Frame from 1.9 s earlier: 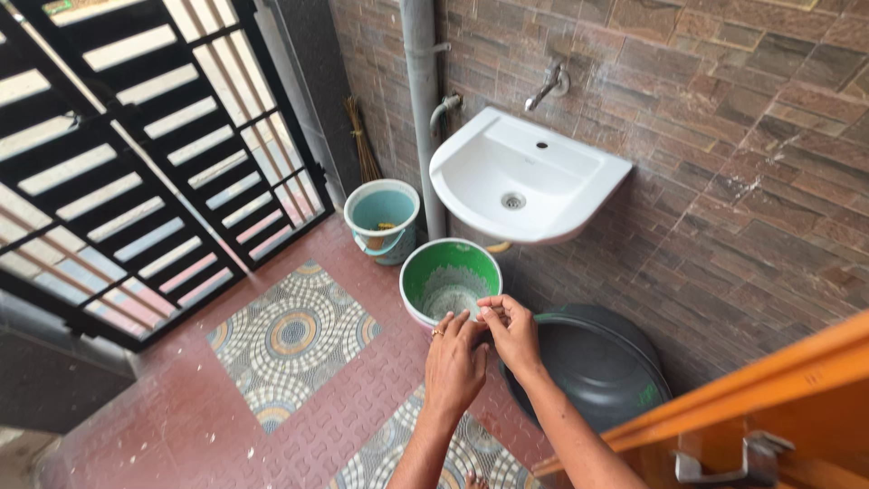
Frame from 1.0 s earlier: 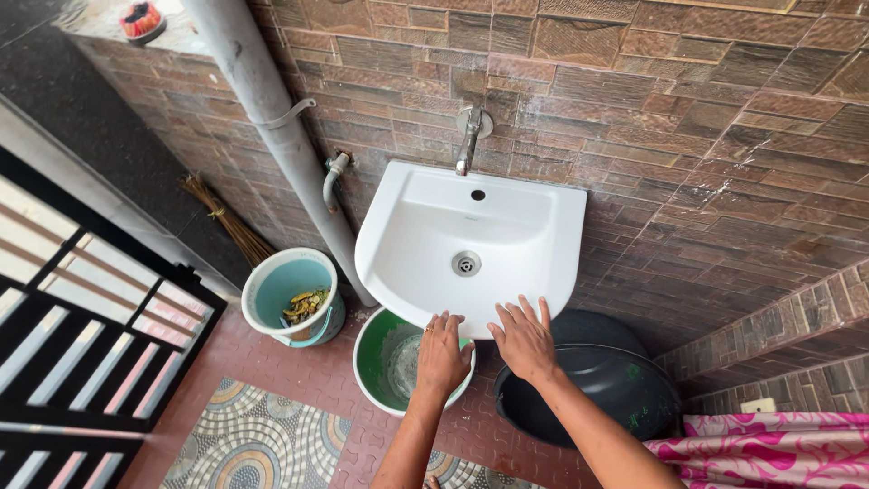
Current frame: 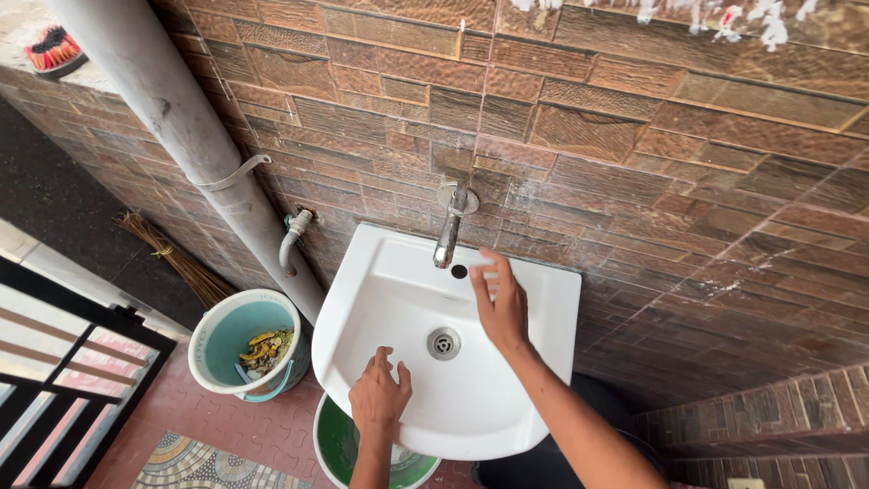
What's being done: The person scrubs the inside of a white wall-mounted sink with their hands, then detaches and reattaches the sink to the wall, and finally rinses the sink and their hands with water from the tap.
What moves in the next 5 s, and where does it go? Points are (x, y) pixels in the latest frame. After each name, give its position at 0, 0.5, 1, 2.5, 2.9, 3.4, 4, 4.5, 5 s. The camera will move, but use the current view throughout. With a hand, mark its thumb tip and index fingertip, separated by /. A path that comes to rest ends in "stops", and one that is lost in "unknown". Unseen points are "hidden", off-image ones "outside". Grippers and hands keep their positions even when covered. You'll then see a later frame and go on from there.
chrome tap with lever handle: (456, 208) (456, 194) (461, 196) (461, 196) (452, 188) (455, 185) (455, 195) stops
left hand: (399, 365)/(388, 353) (400, 349)/(394, 360) (435, 260)/(451, 271) (388, 222)/(390, 207) (471, 190)/(447, 165) (466, 188)/(453, 167) (421, 236)/(413, 229) (362, 278)/(339, 256) (349, 273)/(333, 262)
right hand: (472, 272)/(482, 255) (449, 195)/(465, 166) (494, 222)/(479, 232) (452, 289)/(457, 247) (409, 279)/(420, 241) (496, 297)/(529, 261) (510, 305)/(537, 268) (431, 293)/(456, 258) (408, 284)/(404, 244)

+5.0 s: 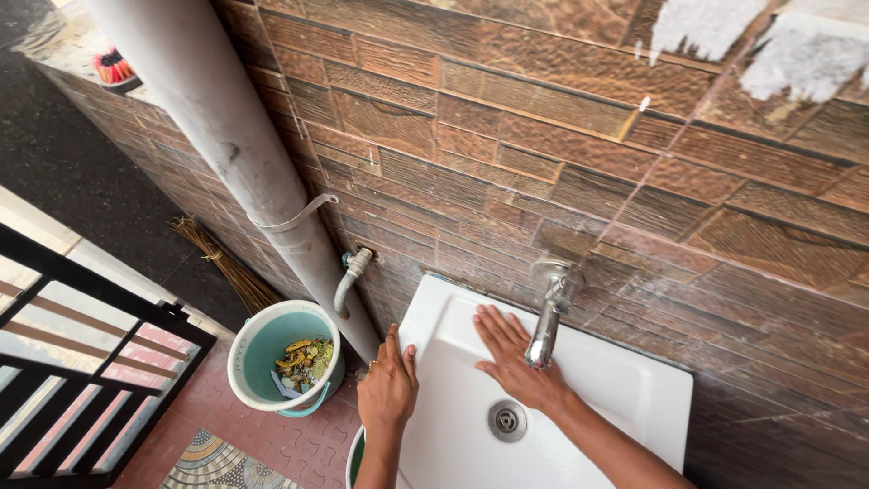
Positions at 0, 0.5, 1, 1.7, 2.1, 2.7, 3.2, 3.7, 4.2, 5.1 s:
left hand: (410, 347)/(392, 326) (391, 360)/(366, 317) (422, 346)/(390, 319) (416, 346)/(397, 325) (403, 343)/(395, 324) (404, 343)/(398, 332) (402, 343)/(397, 339) (400, 341)/(395, 336) (440, 370)/(431, 322) (434, 382)/(442, 327)
right hand: (475, 366)/(476, 316) (414, 386)/(399, 346) (419, 337)/(424, 292) (498, 384)/(536, 349) (429, 353)/(447, 307) (420, 472)/(418, 418) (434, 409)/(453, 366) (478, 434)/(484, 386) outside/(468, 464) (614, 443)/(634, 412)

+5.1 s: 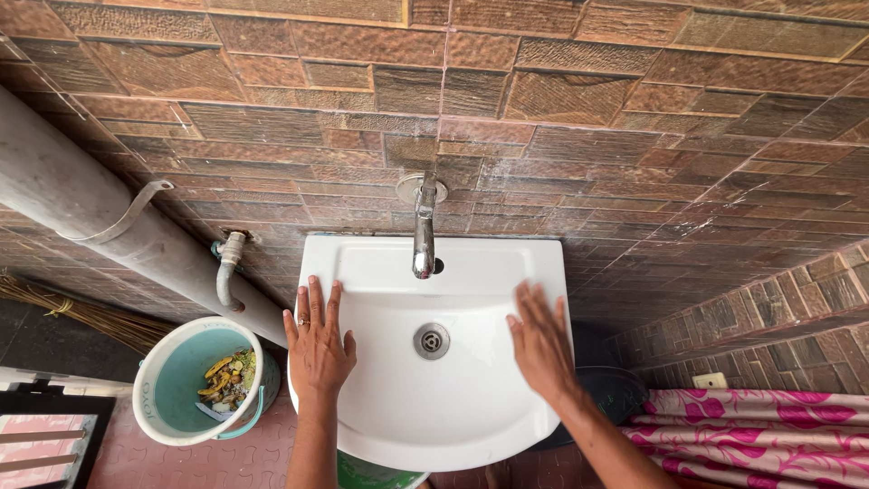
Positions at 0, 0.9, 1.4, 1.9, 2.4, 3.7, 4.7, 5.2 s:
left hand: (347, 335)/(335, 282) (354, 333)/(338, 281) (331, 316)/(291, 293) (327, 309)/(286, 306) (338, 308)/(266, 298) (279, 322)/(278, 307) (299, 364)/(307, 347) (299, 361)/(300, 353)
right hand: (511, 316)/(520, 286) (481, 302)/(518, 260) (424, 315)/(431, 274) (348, 316)/(344, 270) (319, 362)/(292, 324) (316, 298)/(323, 253) (313, 376)/(327, 330) (405, 379)/(400, 347)

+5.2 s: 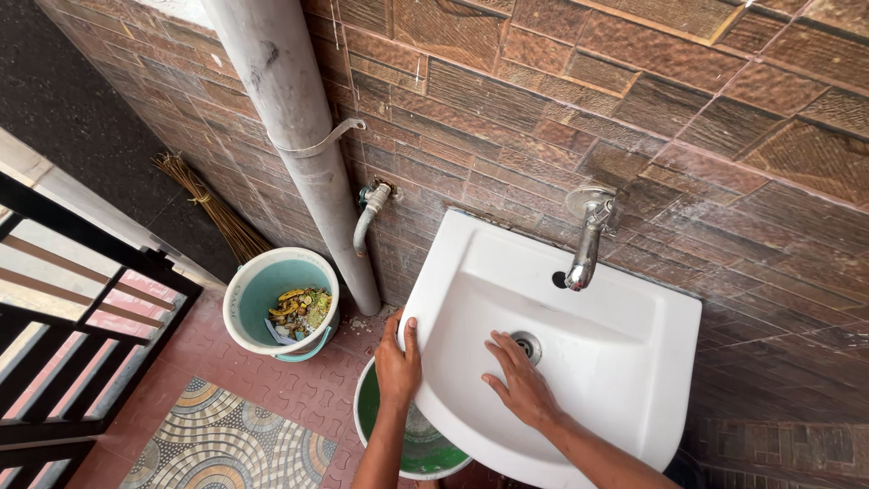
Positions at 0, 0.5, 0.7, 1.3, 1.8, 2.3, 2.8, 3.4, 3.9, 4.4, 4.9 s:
left hand: (410, 317)/(407, 310) (412, 315)/(406, 309) (414, 319)/(408, 313) (430, 322)/(431, 286) (452, 292)/(433, 268) (442, 298)/(449, 259) (443, 298)/(446, 261) (486, 308)/(502, 274) (556, 305)/(549, 272) (576, 293)/(564, 261) (569, 281)/(572, 255)
right hand: (486, 377)/(490, 345) (448, 323)/(449, 322) (453, 321)/(454, 321) (469, 314)/(472, 314) (431, 349)/(455, 308) (493, 397)/(525, 356) (541, 420)/(555, 373) (496, 437)/(498, 403) (614, 356)/(671, 345) (603, 369)/(654, 355) (636, 307)/(687, 304)

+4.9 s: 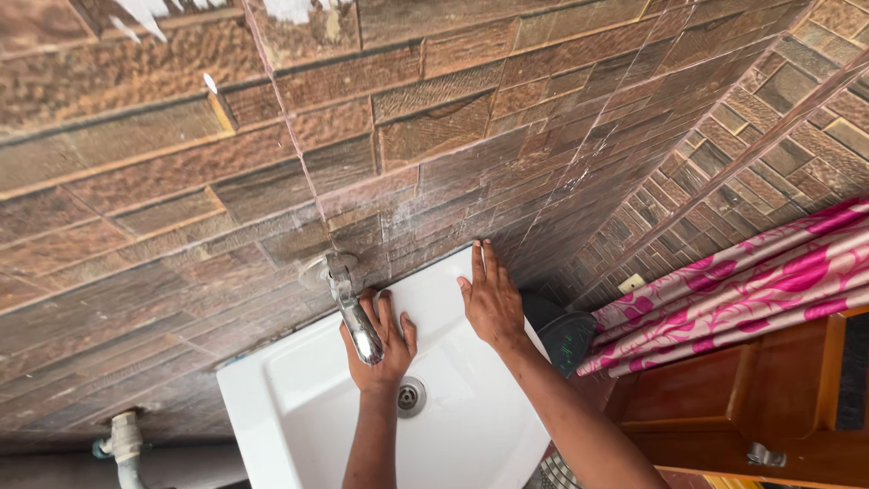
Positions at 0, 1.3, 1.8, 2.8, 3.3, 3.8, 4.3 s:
left hand: (400, 313)/(381, 290) (395, 320)/(381, 293) (393, 322)/(382, 294) (263, 389)/(225, 373) (231, 406)/(237, 387) (223, 401)/(225, 387) (210, 408)/(205, 392)
right hand: (459, 276)/(482, 240) (450, 267)/(483, 239) (441, 312)/(443, 276) (411, 327)/(432, 283) (339, 388)/(335, 339) (286, 411)/(270, 373) (384, 347)/(397, 306)

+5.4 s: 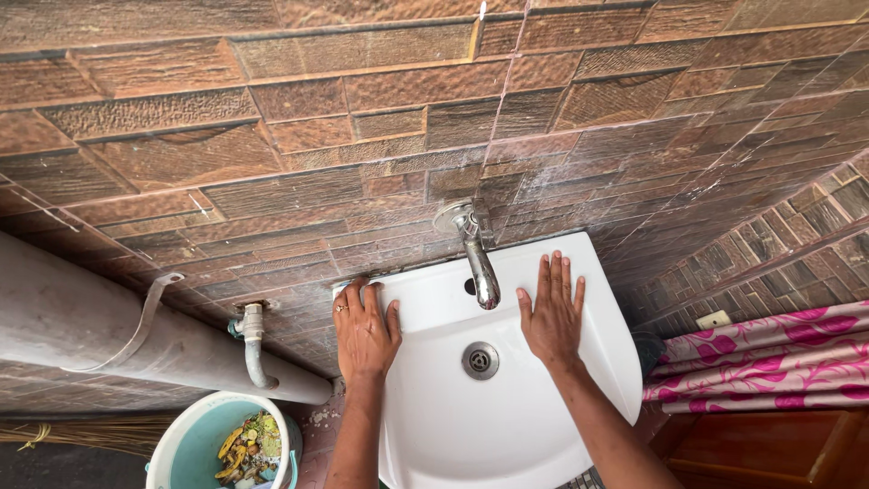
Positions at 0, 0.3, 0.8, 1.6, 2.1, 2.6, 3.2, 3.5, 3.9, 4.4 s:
left hand: (394, 302)/(375, 285) (392, 297)/(378, 284) (387, 291)/(377, 284) (383, 291)/(377, 290) (384, 291)/(384, 287) (384, 290)/(381, 286) (385, 292)/(384, 289) (388, 291)/(385, 289) (387, 309)/(385, 289) (472, 360)/(470, 327)
right hand: (520, 289)/(548, 255) (399, 341)/(408, 298) (521, 296)/(562, 289) (523, 286)/(519, 288) (504, 289)/(477, 288) (394, 353)/(414, 333) (483, 376)/(493, 330) (405, 388)/(428, 351) (543, 409)/(540, 365) (478, 474)/(477, 455)

